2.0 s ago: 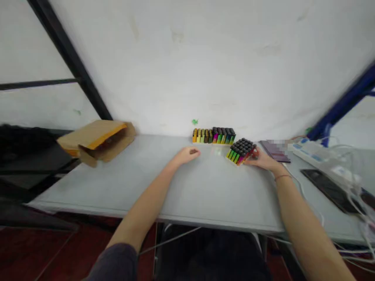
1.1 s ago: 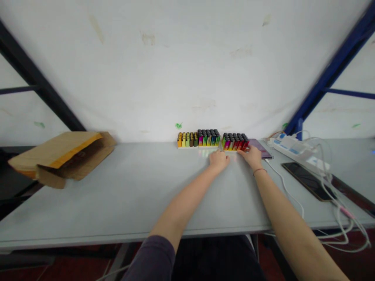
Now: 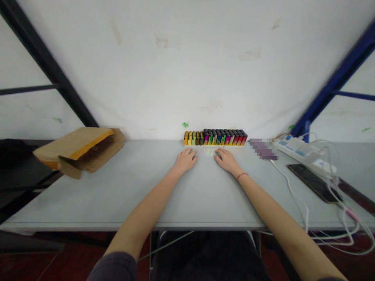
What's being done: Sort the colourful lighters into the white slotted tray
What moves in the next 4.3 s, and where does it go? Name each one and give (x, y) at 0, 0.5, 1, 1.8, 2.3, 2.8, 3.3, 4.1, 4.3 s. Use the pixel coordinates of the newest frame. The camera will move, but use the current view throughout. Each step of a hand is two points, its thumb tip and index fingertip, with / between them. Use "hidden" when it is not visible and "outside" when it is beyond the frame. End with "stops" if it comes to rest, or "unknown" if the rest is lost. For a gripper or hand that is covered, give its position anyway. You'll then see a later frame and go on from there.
white slotted lighter tray: (236, 144) (236, 144) (236, 144) (235, 144) (237, 147) (225, 154) (210, 164) stops
left hand: (196, 156)/(197, 152) (196, 157)/(196, 152) (196, 156)/(196, 152) (196, 157)/(196, 152) (196, 157)/(196, 152) (206, 162)/(205, 152) (202, 168)/(204, 151) (199, 162)/(201, 151) (199, 159)/(201, 150)
right hand: (215, 156)/(213, 153) (215, 157)/(214, 152) (215, 157)/(214, 152) (239, 145)/(241, 143) (235, 152)/(246, 142) unknown

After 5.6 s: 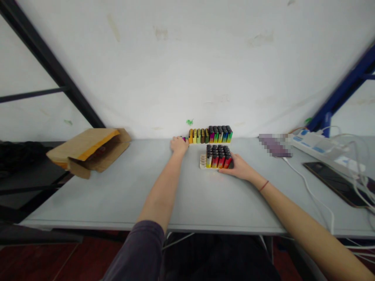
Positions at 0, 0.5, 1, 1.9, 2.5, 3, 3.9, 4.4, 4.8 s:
left hand: (187, 140)/(181, 139) (181, 140)/(178, 137) (185, 149)/(182, 141) (170, 143)/(168, 145) (184, 146)/(182, 138) (187, 145)/(186, 140) (211, 164)/(212, 145) (210, 157)/(208, 145) (210, 155)/(206, 146)

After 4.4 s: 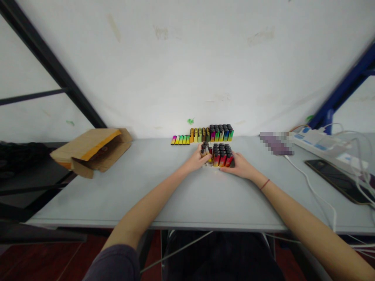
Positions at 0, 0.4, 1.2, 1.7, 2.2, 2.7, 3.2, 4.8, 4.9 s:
bunch of red and yellow lighters: (205, 151) (207, 151) (184, 150) (183, 152) (182, 153) (184, 151) (182, 150) stops
left hand: (211, 156)/(209, 144) (211, 153)/(207, 145) (189, 149)/(179, 143) (183, 148)/(177, 143) (185, 161)/(180, 147) (191, 157)/(191, 148) (188, 156)/(188, 144) (218, 159)/(217, 151) (219, 159)/(217, 151)

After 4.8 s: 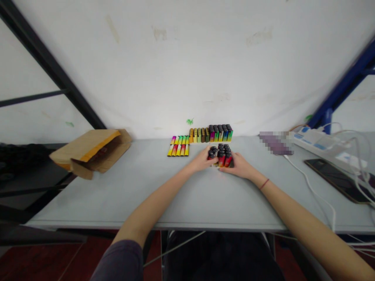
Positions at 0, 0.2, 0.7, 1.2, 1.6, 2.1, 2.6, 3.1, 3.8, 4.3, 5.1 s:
bunch of multicoloured yellow-based lighters: (213, 154) (213, 154) (213, 153) (179, 158) (181, 161) (181, 164) (180, 165) (177, 166) (179, 164) stops
left hand: (217, 159)/(216, 151) (218, 160)/(216, 151) (218, 157)/(215, 151) (182, 159)/(176, 152) (187, 160)/(179, 153) (177, 159)/(178, 154) (177, 160)/(177, 155) (169, 164)/(172, 156) (185, 173)/(186, 159) (183, 178)/(185, 158) (187, 172)/(189, 161)

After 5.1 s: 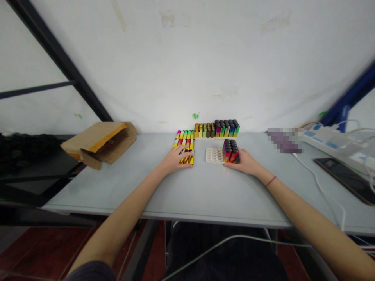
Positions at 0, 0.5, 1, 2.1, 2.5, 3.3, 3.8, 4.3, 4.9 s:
bunch of pink and blue lighters: (227, 150) (227, 150) (227, 150) (222, 146) (223, 147) (186, 130) (188, 132) (185, 134) (186, 136)
left hand: (192, 166)/(193, 155) (191, 164)/(194, 157) (205, 164)/(203, 142) (228, 150)/(225, 143) (229, 152)/(224, 143) (189, 133)/(184, 128) (187, 131)/(183, 131) (187, 132)/(186, 132) (182, 137)/(184, 135)
right hand: (224, 164)/(229, 156) (224, 164)/(229, 155) (224, 165)/(228, 153) (225, 163)/(229, 154) (224, 164)/(228, 154) (224, 165)/(226, 151) (224, 166)/(225, 150) (225, 167)/(226, 154) (225, 166)/(228, 154)

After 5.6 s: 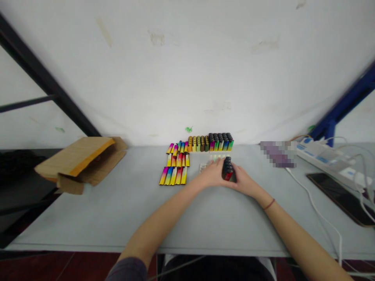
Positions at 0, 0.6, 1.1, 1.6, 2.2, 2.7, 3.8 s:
white slotted lighter tray: (216, 173) (213, 175) (214, 175) (212, 173) (212, 172) (224, 167) (248, 161)
bunch of red and blue lighters: (229, 169) (224, 163) (219, 158) (168, 152) (173, 156) (173, 156) (176, 160)
left hand: (233, 183)/(226, 159) (230, 174)/(226, 157) (227, 160)/(221, 152) (172, 156)/(169, 154) (182, 152)/(172, 148) (176, 156)/(173, 150) (217, 146)/(219, 136)
right hand: (222, 182)/(222, 163) (221, 182)/(222, 160) (221, 183)/(221, 162) (220, 182)/(221, 162) (219, 183)/(220, 162) (230, 176)/(227, 166) (255, 169)/(252, 163)

